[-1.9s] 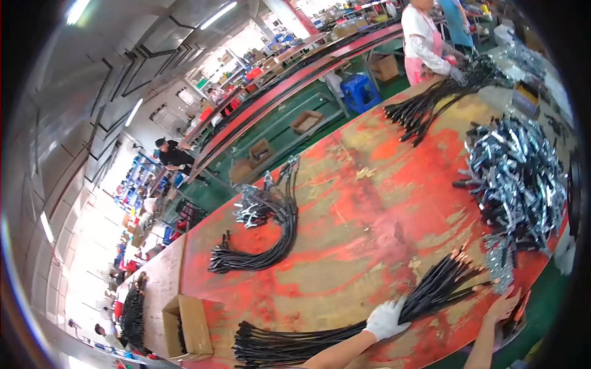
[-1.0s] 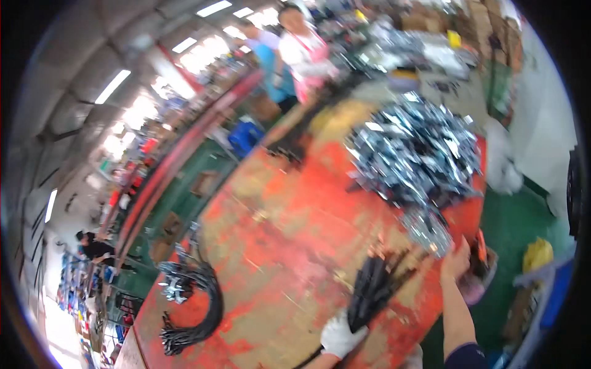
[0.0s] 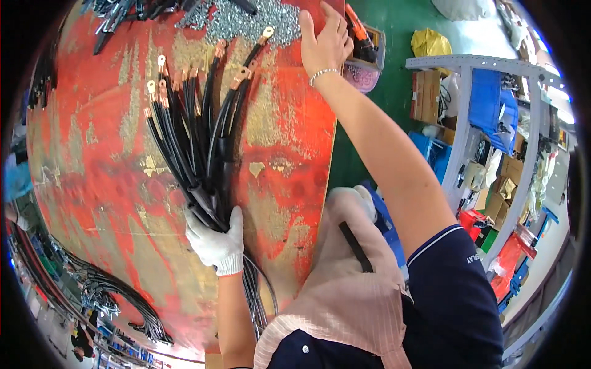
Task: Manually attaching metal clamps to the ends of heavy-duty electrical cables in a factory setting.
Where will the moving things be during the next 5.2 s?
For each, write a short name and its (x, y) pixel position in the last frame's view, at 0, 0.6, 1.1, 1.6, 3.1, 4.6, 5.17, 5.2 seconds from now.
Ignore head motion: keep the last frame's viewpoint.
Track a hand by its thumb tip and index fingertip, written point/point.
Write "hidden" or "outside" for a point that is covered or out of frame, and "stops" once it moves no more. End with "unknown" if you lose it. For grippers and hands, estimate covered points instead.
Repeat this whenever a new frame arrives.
clear drinking bottle: hidden hidden (523, 233) (523, 233) (501, 154) (511, 189) (517, 226) (518, 225)
round brown and black bottle lid: hidden hidden (529, 240) (529, 240) (553, 207) (485, 205) (474, 214) (474, 213)
left hand: (234, 212)/(185, 208) (231, 212)/(181, 204) (409, 124)/(395, 90) (482, 111)/(488, 90) (523, 204)/(534, 181) (550, 224)/(555, 212) unknown
right hand: (301, 16)/(325, 5) (299, 21)/(328, 5) (428, 175)/(416, 170) (523, 234)/(524, 244) (546, 208)/(554, 189) (486, 206)/(482, 200) (478, 219)/(473, 213) (479, 218)/(473, 213)

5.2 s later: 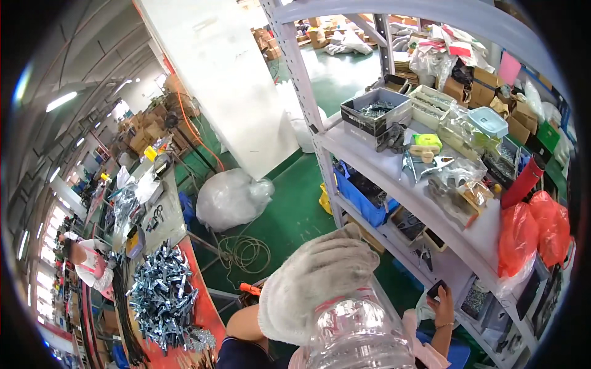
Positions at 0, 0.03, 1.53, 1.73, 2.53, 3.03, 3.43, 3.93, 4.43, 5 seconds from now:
clear drinking bottle: (353, 337) (356, 334) (331, 293) (330, 291) (329, 288) (326, 284) (324, 283) (322, 279) stops
left hand: (346, 317)/(366, 281) (346, 316)/(365, 281) (323, 309)/(344, 287) (317, 297)/(339, 272) (322, 296)/(334, 271) (318, 284)/(328, 259) (315, 282)/(325, 257) (311, 268)/(317, 249) (316, 304)/(319, 268) (310, 279)/(313, 256)
right hand: (442, 288)/(441, 284) (442, 288)/(441, 284) (436, 284)/(439, 279) (435, 284)/(438, 280) (433, 284)/(436, 281) (434, 284)/(435, 281) (433, 284)/(435, 281) (434, 284)/(434, 280) (426, 291)/(431, 281) (431, 285)/(431, 280)

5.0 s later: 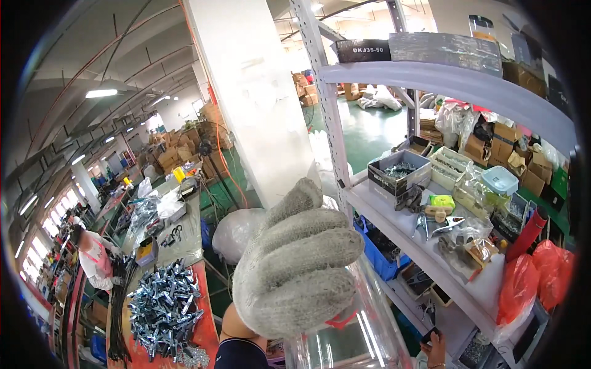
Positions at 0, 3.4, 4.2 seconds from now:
clear drinking bottle: (335, 307) (329, 290) (321, 304)
left hand: (336, 294)/(344, 273) (334, 306)/(339, 273) (338, 302)/(338, 269)

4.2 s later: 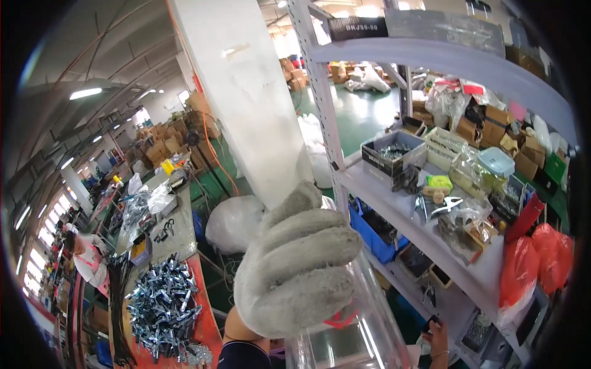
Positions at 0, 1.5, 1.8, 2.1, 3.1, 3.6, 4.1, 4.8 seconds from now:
clear drinking bottle: (335, 304) (400, 313) (430, 308) (494, 246) hidden hidden hidden hidden
round brown and black bottle lid: (431, 324) (434, 309) (469, 307) (497, 222) hidden hidden hidden hidden
left hand: (352, 300)/(353, 264) (407, 330)/(417, 304) (439, 321)/(455, 296) (497, 258)/(499, 245) (348, 331)/(336, 318) outside outside outside
right hand: (432, 321)/(436, 320) (428, 325)/(439, 292) (460, 320)/(472, 289) (481, 332)/(495, 317) (423, 340)/(423, 329) outside outside outside

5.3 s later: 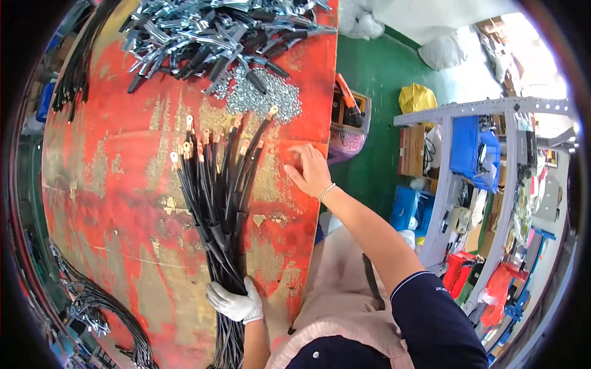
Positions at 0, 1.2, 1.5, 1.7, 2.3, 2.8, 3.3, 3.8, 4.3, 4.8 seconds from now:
bundle of black cables with copper lugs: (223, 258) (225, 271) (222, 273) (227, 275) (225, 269) (225, 268) (221, 243) (245, 245) (243, 265) (251, 248)
metal clamp with black grip: hidden hidden hidden hidden hidden outside (296, 74) (303, 106) (309, 102) (319, 112)
left hand: (243, 278)/(212, 282) (245, 286)/(211, 291) (240, 283)/(209, 293) (242, 281)/(211, 291) (247, 275)/(217, 288) (248, 283)/(215, 288) (238, 220)/(188, 216) (263, 230)/(228, 215) (295, 238)/(265, 230) (249, 188)/(243, 184)
right hand: (285, 168)/(292, 151) (304, 218)/(291, 212) (307, 143)/(292, 128) (303, 125)/(290, 106) outside outside (310, 82)/(294, 73) (309, 120)/(304, 107) (314, 114)/(311, 104) (324, 131)/(322, 112)

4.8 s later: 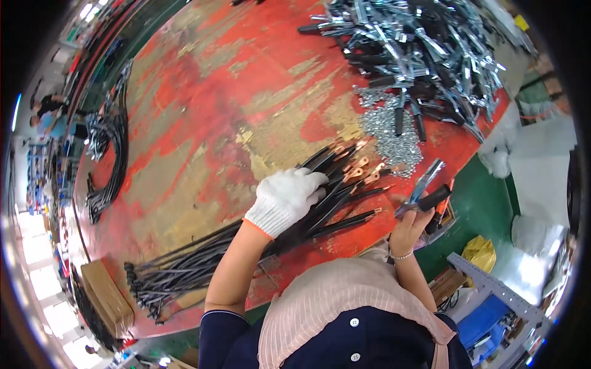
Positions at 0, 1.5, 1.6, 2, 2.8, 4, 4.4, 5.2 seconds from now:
metal clamp with black grip: (422, 192) (421, 157) (414, 161) (378, 145) (373, 145) (375, 147) (377, 147) (332, 115)
left hand: (319, 190)/(317, 182) (320, 137)/(316, 136) (326, 138)/(327, 144) (333, 149)/(330, 155) (332, 152)/(335, 150) (333, 154)/(342, 146) (334, 153)/(343, 145) (310, 129)/(319, 128)
right hand: (412, 209)/(424, 194) (427, 182)/(430, 162) (429, 174)/(430, 153) (395, 135)/(389, 120) (390, 141)/(386, 123) (387, 145)/(388, 126) (389, 142)/(387, 121) (371, 104)/(370, 103)

